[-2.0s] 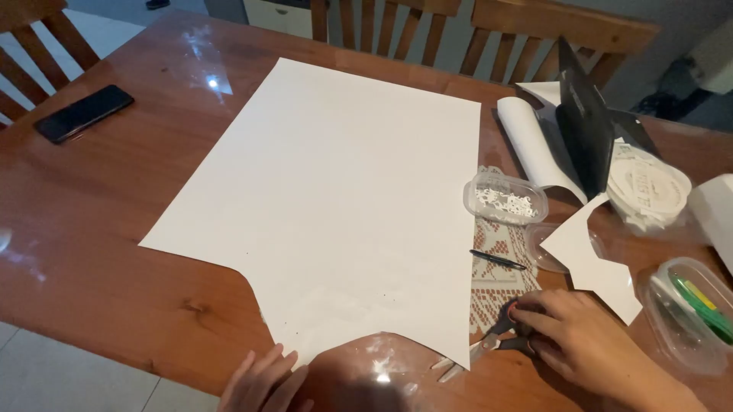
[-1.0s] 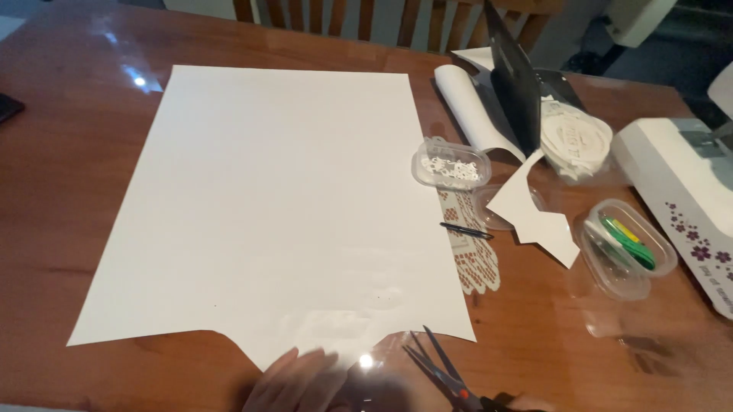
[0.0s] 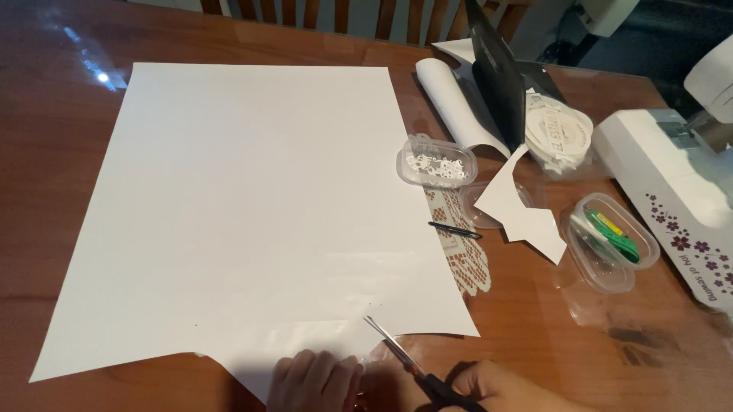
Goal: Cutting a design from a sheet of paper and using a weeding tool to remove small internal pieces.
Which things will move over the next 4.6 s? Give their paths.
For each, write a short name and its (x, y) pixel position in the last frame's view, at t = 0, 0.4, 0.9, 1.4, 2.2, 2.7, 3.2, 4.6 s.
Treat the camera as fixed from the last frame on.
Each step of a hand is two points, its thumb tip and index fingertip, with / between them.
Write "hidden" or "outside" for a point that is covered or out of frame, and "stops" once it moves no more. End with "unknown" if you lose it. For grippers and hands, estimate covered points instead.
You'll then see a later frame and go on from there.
black and red scissors: (421, 377) (423, 365) (418, 359) (417, 356) (404, 353) (390, 355) (388, 351) (381, 331)
large white paper sheet: (259, 208) (256, 208) (254, 211) (254, 209) (254, 212) (254, 213) (252, 214) (246, 218)
left hand: (350, 356)/(346, 371) (348, 364)/(351, 362) (344, 359)/(346, 369) (348, 357)/(349, 369) (345, 365)/(351, 368) (354, 372)/(351, 370) (357, 370)/(351, 373) (346, 369)/(343, 388)
right hand: outside (435, 407)/(472, 410) (435, 401)/(469, 399) (431, 397)/(474, 403) (417, 392)/(449, 392) (393, 391)/(407, 400) (388, 385)/(417, 398) (388, 364)/(427, 344)

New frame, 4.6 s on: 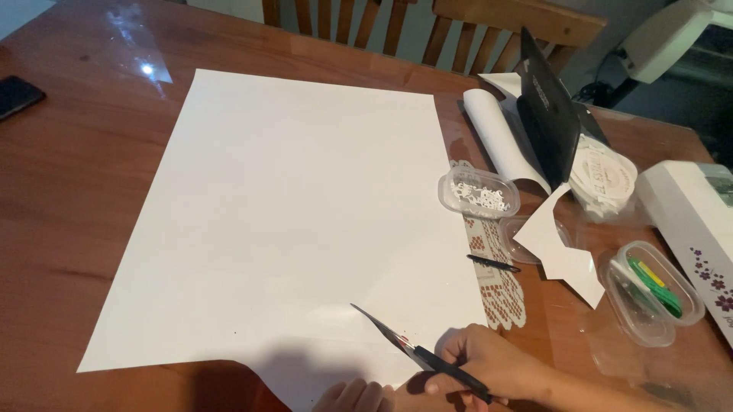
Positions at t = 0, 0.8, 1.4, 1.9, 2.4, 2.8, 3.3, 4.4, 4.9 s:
black and red scissors: (417, 353) (407, 344) (403, 328) (388, 316) (390, 314) (386, 316) (378, 306) (367, 285) (363, 282)
large white paper sheet: (298, 223) (292, 221) (291, 223) (288, 224) (289, 226) (291, 228) (285, 225) (279, 223) (277, 222)
left hand: (381, 386)/(375, 405) (366, 385)/outside (362, 397)/outside (389, 389)/outside (266, 408)/(183, 365) (258, 386)/(201, 331) (260, 359)/(247, 304) stops
right hand: (421, 387)/(463, 372) (416, 378)/(450, 378) (420, 365)/(451, 355) (411, 346)/(435, 336) (413, 340)/(431, 338) (408, 346)/(427, 347) (404, 336)/(418, 325) (399, 302)/(416, 275) (397, 299)/(412, 270)

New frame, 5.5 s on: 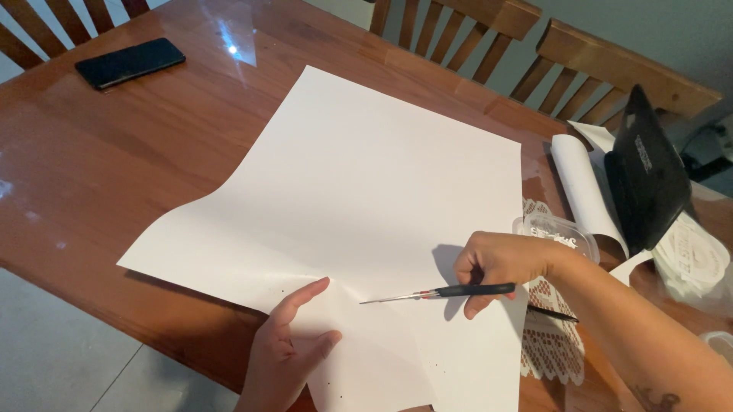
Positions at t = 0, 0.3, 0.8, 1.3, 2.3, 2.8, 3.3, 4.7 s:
black and red scissors: (435, 293) (433, 291) (430, 291) (424, 294) (400, 305) (393, 306) (377, 307) (407, 281)
large white paper sheet: (366, 217) (367, 218) (368, 218) (368, 218) (369, 219) (372, 220) (375, 220) (382, 165)
white paper piece with rounded corner: hidden hidden hidden hidden hidden hidden (363, 371) (344, 335)
left hand: (333, 333)/(325, 285) (332, 335)/(325, 284) (330, 334)/(323, 285) (333, 336)/(327, 287) (334, 341)/(329, 289) (322, 342)/(313, 293) (326, 344)/(319, 293) (311, 306)/(279, 238)
right hand: (467, 318)/(489, 291) (466, 315)/(488, 288) (464, 316)/(485, 288) (456, 316)/(477, 290) (433, 328)/(452, 303) (425, 329)/(447, 303) (413, 331)/(431, 302) (423, 313)/(441, 276)

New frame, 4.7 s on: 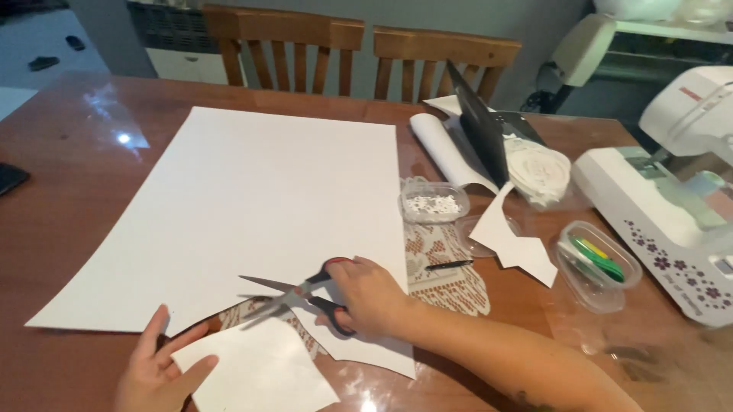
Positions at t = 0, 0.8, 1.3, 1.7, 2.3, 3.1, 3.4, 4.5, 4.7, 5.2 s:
black and red scissors: (300, 294) (312, 243) stops
white paper piece with rounded corner: (258, 368) (366, 310) (427, 276) (417, 282) (375, 253) (400, 286) (373, 272) (418, 292) stops
black tweezers: (449, 265) (449, 265) (449, 265) (449, 265) (449, 265) (462, 282) (473, 271) stops
right hand: (328, 316)/(332, 276) (359, 249)/(344, 276) (472, 277)/(472, 267) (466, 277)/(455, 265) (578, 215)/(580, 209) (460, 276)/(449, 267) (492, 254)/(486, 250) (575, 251)/(577, 247) (582, 258)/(592, 250) (583, 260)/(592, 261)

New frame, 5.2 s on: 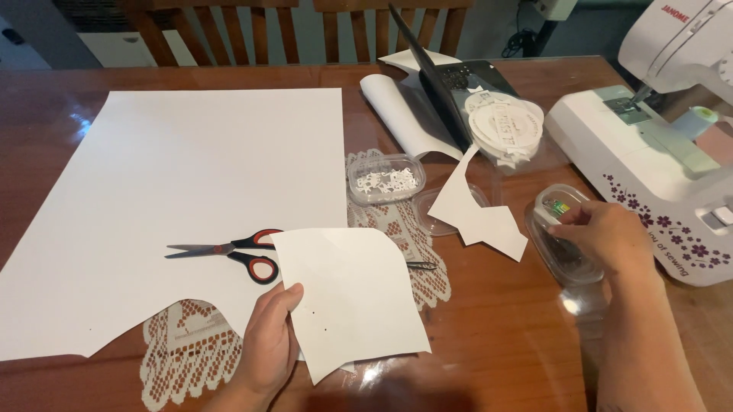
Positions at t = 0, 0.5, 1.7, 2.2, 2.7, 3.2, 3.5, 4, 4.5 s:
white paper piece with rounded corner: (349, 298) (348, 300) (343, 305) (369, 326) (377, 330) (393, 355) (389, 345) (379, 360) (379, 362)
white weeding tool: (551, 220) (586, 182) (460, 266) (457, 292) (450, 288) (440, 305) (455, 303) (419, 340) (419, 341)
left hand: (298, 286)/(324, 287) (297, 287)/(328, 276) (285, 290)/(308, 269) (318, 303)/(341, 275) (334, 309)/(318, 253) (362, 319)/(362, 291) (362, 323)/(362, 306) (376, 338)/(380, 313) (378, 338)/(380, 315)
right hand: (552, 231)/(563, 230) (592, 196)/(591, 192) (449, 278)/(440, 276) (417, 289)/(427, 304) (418, 281)/(432, 301) (401, 302)/(408, 309) (433, 294)/(411, 266) (393, 333)/(400, 332) (393, 333)/(398, 333)

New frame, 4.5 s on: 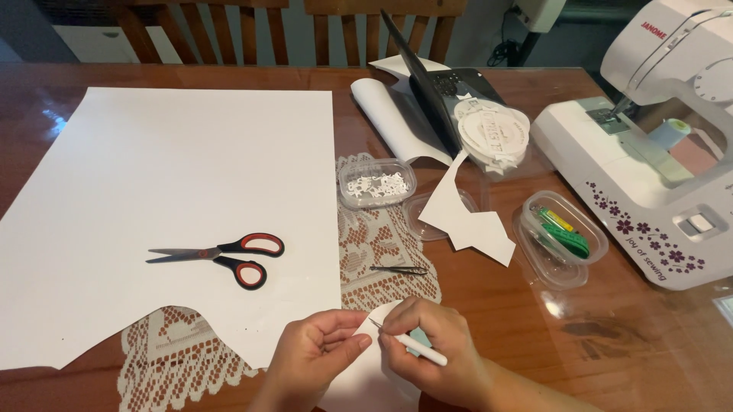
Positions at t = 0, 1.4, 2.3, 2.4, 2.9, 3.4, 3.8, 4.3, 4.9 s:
white paper piece with rounded corner: (370, 366) (389, 365) (370, 356) (370, 358) (369, 366) stops
white weeding tool: (412, 344) (439, 310) (414, 348) (412, 351) (408, 355) (412, 356) (410, 354) (406, 352) (395, 363)
right hand: (384, 337)/(390, 337) (397, 315)/(422, 306) (386, 338)/(397, 334) (383, 338)/(396, 337) (379, 341)/(393, 341) (382, 344)/(396, 341) (382, 341)/(395, 342) (381, 339)/(395, 342) (372, 341)/(378, 345)

